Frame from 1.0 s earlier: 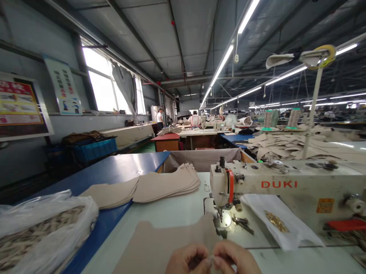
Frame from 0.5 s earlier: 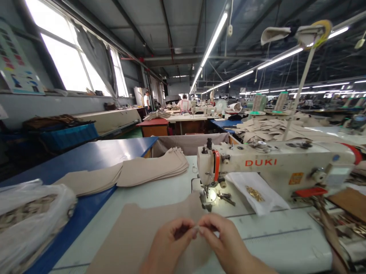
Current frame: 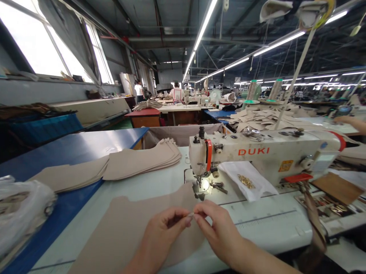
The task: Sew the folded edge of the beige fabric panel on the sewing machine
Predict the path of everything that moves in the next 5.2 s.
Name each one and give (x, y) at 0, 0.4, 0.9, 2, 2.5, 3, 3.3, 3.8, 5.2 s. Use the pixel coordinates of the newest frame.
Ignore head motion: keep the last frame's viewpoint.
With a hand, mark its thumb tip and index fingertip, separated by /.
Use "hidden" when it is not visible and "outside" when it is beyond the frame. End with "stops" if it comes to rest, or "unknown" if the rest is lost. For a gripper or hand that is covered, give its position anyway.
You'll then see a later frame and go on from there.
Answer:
beige fabric panel: (134, 232) (144, 230) (151, 232) (152, 232) (156, 227) (157, 223) stops
small beige tab with gold ring: (192, 216) (200, 215) (194, 198) (197, 195) stops
left hand: (191, 219)/(193, 219) (183, 202)/(185, 196) (188, 209)/(191, 191) (193, 197)/(196, 201) (194, 196)/(196, 202) (195, 196)/(196, 202) (195, 195)/(196, 200) stops
right hand: (196, 217)/(194, 225) (207, 216)/(207, 223) (200, 201)/(199, 203) (205, 202)/(203, 205) (199, 215)/(200, 216) (198, 219)/(199, 219) (199, 220)/(200, 219) (198, 220)/(201, 219) (198, 216)/(200, 215)

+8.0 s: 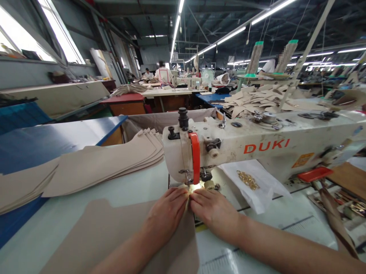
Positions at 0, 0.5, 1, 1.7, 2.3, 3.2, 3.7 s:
beige fabric panel: (130, 239) (132, 231) (132, 235) (128, 246) (130, 235) (130, 234) (128, 242)
left hand: (188, 199)/(194, 199) (188, 195)/(193, 193) (189, 194)/(193, 194) (186, 201)/(191, 195) (187, 200)/(192, 196) (187, 196)/(192, 190) (188, 194)/(191, 191)

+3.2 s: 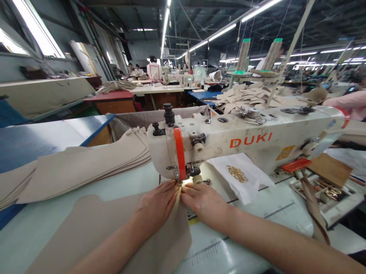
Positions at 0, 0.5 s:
beige fabric panel: (117, 234) (116, 243)

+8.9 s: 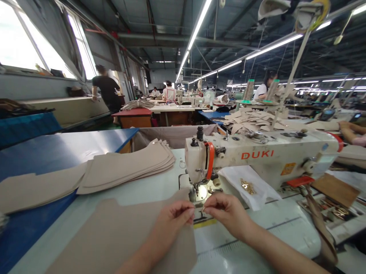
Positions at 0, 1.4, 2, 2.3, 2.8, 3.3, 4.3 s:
beige fabric panel: (129, 237) (129, 237) (129, 237) (129, 237) (129, 237) (129, 237) (136, 248)
small beige fabric tab: (192, 209) (190, 212) (191, 216) (193, 212) (194, 212) (194, 212) (200, 210)
small gold metal ring: (204, 208) (194, 209) (193, 217) (196, 210) (196, 210) (197, 210) (203, 207)
left hand: (195, 210)/(196, 213) (197, 210)/(193, 212) (190, 220)/(189, 220) (193, 216)/(191, 216) (193, 215)/(192, 214) (193, 215)/(195, 215) (186, 219)/(187, 200)
right hand: (205, 211)/(205, 210) (194, 210)/(195, 209) (196, 222)/(196, 224) (197, 213)/(199, 218) (195, 214)/(198, 217) (195, 214)/(197, 217) (204, 212)/(203, 212)

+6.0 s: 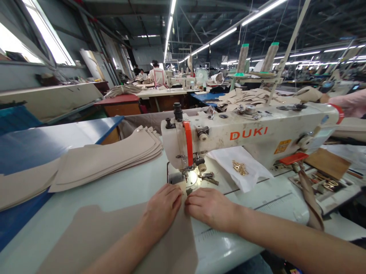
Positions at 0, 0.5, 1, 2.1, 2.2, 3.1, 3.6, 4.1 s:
beige fabric panel: (129, 240) (129, 231) (131, 229) (128, 237) (128, 237) (139, 213) (137, 219) (135, 219)
small beige fabric tab: (184, 195) (184, 194) (184, 194) (183, 192) (183, 191) (185, 177) stops
left hand: (181, 193)/(183, 199) (183, 192)/(185, 195) (184, 192)/(186, 194) (181, 197)/(186, 195) (181, 197)/(186, 194) (184, 182)/(188, 181) (183, 184)/(188, 181) (182, 187)/(188, 184)
right hand: (187, 214)/(188, 212) (187, 215)/(191, 216) (187, 217)/(190, 216) (186, 209)/(187, 208) (186, 210)/(188, 208) (190, 192)/(189, 191) (190, 193)/(189, 191) (189, 196)/(191, 195)

